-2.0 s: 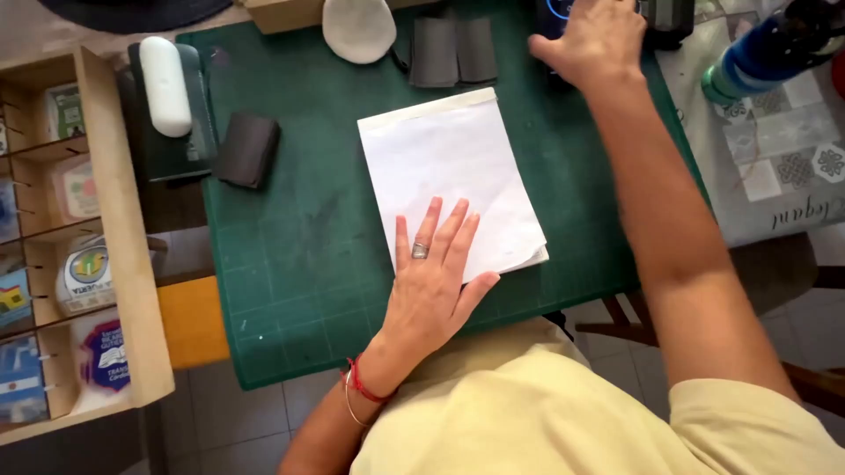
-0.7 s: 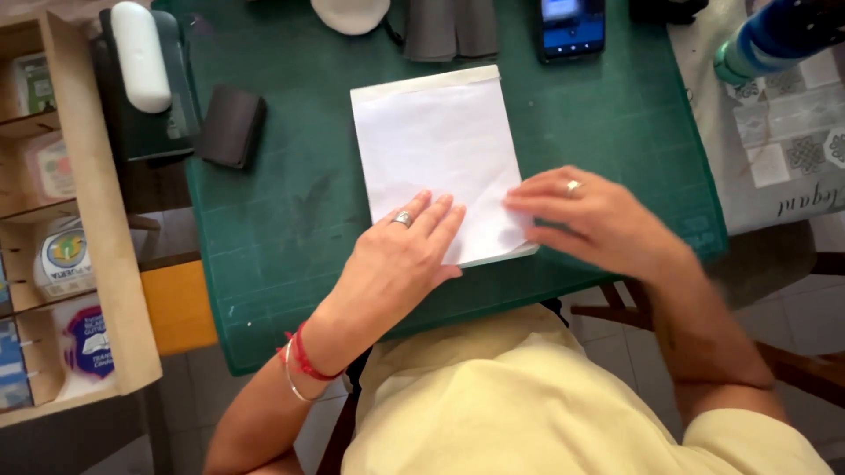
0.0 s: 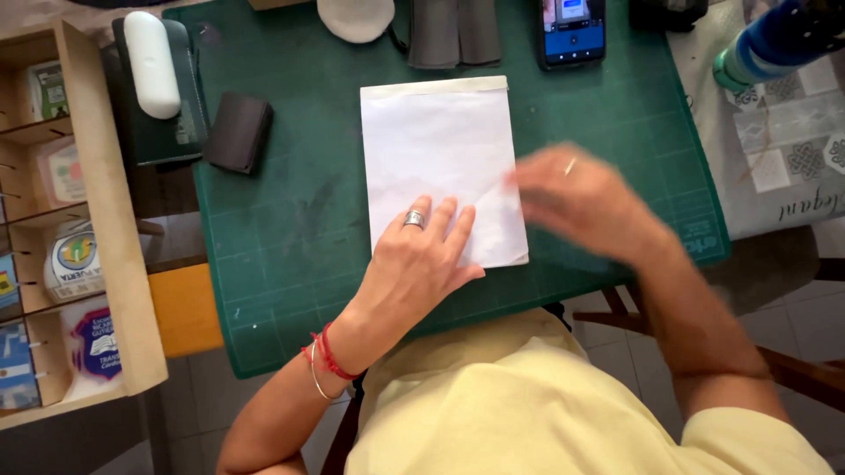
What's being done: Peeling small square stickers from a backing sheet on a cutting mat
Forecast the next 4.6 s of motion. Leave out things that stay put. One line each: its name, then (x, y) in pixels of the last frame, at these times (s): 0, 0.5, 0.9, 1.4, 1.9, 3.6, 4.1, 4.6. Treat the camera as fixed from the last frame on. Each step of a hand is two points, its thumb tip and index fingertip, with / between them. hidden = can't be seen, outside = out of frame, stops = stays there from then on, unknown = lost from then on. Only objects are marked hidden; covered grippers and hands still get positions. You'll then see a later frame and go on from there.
left hand: (486, 264)/(471, 209) (476, 258)/(469, 218) (450, 226)/(479, 184) (471, 230)/(489, 218) (456, 182)/(486, 172) (427, 159)/(463, 147) (432, 161)/(464, 140) (448, 172)/(469, 140)
right hand: (520, 208)/(511, 189) (575, 12)/outside (526, 230)/(515, 195) (563, 132)/(555, 122) (611, 4)/(611, 4) unknown

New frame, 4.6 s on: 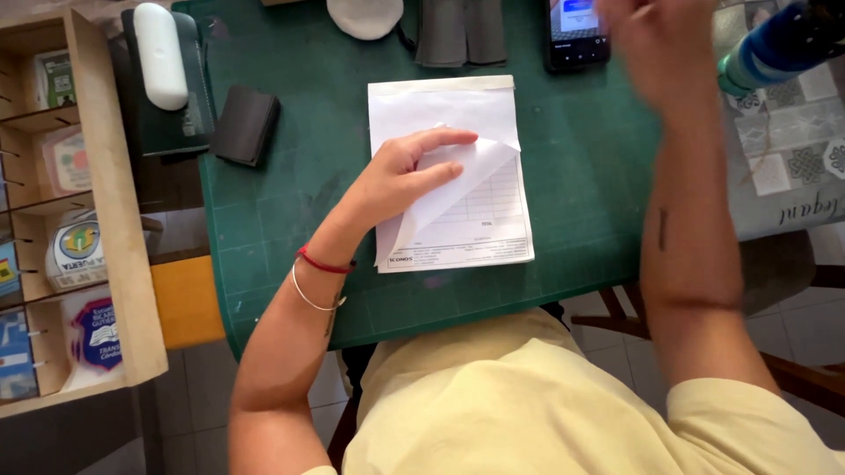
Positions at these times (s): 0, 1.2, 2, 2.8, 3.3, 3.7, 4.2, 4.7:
left hand: (455, 172)/(476, 142) (429, 170)/(466, 156) (436, 171)/(469, 147) (429, 172)/(467, 160) (432, 172)/(467, 161) (437, 173)/(472, 168) (509, 243)/(491, 212) (510, 236)/(497, 211)
right hand: outside/(601, 7) (577, 392)/(543, 357) (494, 320)/(482, 293) (641, 7)/(649, 10) (590, 32)/outside (630, 12)/outside (619, 18)/outside (633, 24)/(648, 31)

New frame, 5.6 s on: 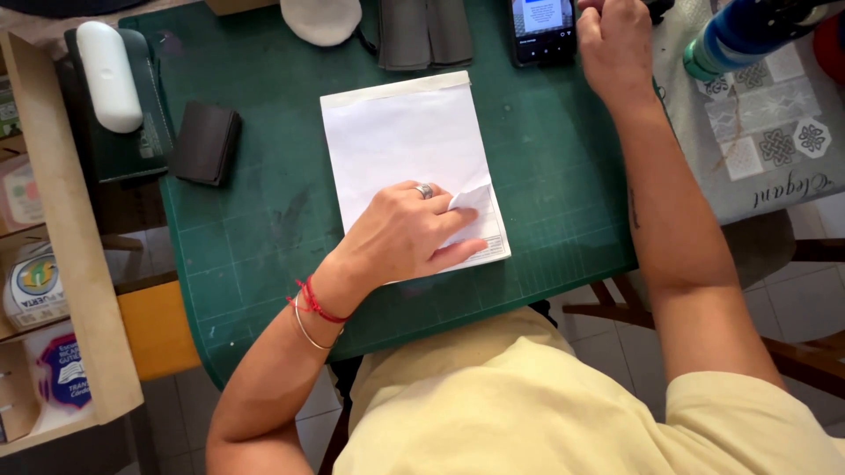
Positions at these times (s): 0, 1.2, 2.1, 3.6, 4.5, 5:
left hand: (483, 239)/(453, 229) (482, 237)/(457, 226) (483, 238)/(456, 227) (484, 253)/(460, 229) (471, 220)/(449, 230) (482, 234)/(445, 235)
right hand: (594, 12)/(586, 9) (584, 16)/(591, 29) outside outside stops

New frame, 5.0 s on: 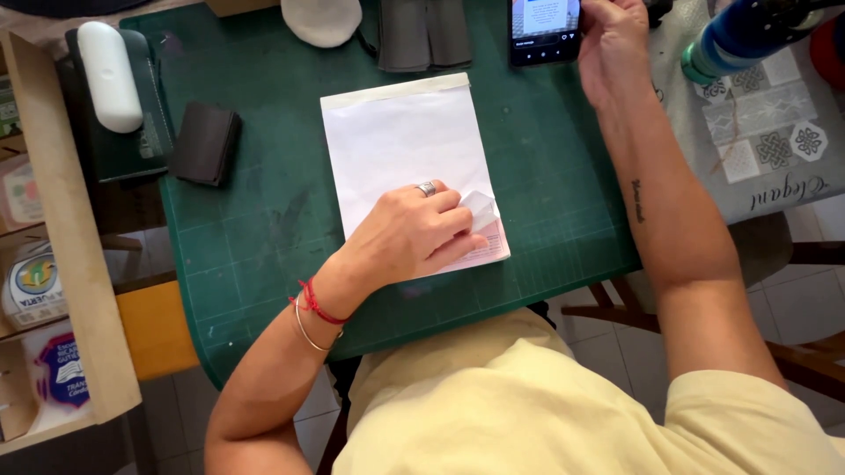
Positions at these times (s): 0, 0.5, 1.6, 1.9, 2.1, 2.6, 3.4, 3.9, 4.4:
left hand: (481, 236)/(444, 236) (460, 218)/(480, 209) (466, 225)/(472, 227) (487, 263)/(480, 231) (488, 268)/(479, 229) (484, 243)/(479, 228) (478, 235)/(460, 235) (488, 260)/(463, 238) (482, 241)/(471, 235)

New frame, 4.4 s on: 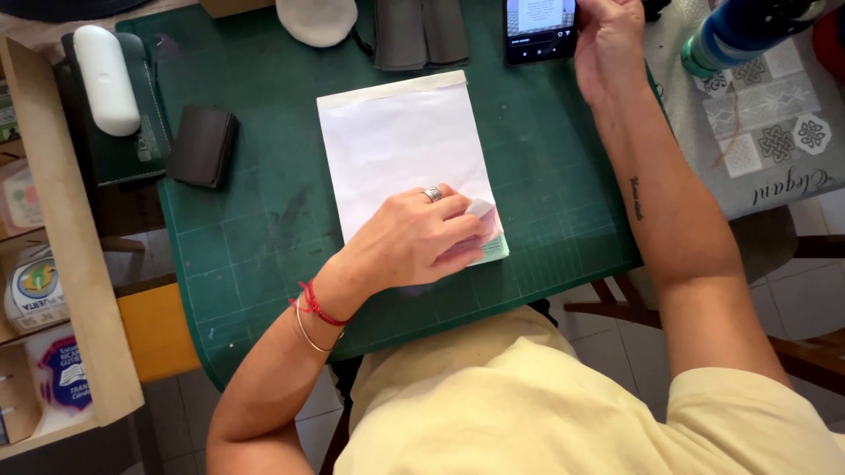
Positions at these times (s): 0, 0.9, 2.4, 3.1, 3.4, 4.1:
black smartphone with lit screen: (540, 22) (539, 23) (535, 23) (531, 25) (520, 20) (520, 20)
left hand: (480, 241)/(468, 235) (459, 231)/(498, 202) (453, 227)/(481, 226) (454, 229)/(481, 225) (460, 227)/(482, 226) (462, 245)/(474, 234)
right hand: outside outside outside (562, 4)/(569, 1) (569, 0)/outside (481, 170)/(488, 181)

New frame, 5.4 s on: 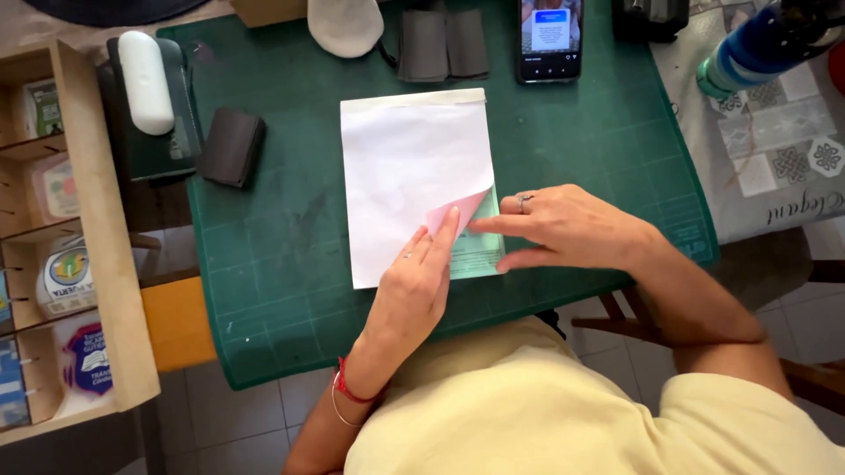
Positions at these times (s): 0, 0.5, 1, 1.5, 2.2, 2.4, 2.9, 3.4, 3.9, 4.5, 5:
left hand: (441, 257)/(455, 216) (451, 258)/(460, 216) (450, 258)/(460, 215) (440, 257)/(460, 216) (438, 250)/(458, 230) (434, 255)/(457, 220) (457, 265)/(470, 232) (470, 279)/(468, 246) (460, 285)/(461, 260) (447, 272)/(461, 253) (431, 265)/(438, 259)
right hand: (496, 268)/(472, 226) (486, 262)/(471, 226) (484, 246)/(499, 210) (499, 255)/(492, 243) outside/(512, 463) (495, 296)/(487, 259) (493, 273)/(484, 231) (486, 276)/(477, 247) (488, 283)/(480, 253) (482, 260)/(482, 233) (481, 281)/(481, 248)

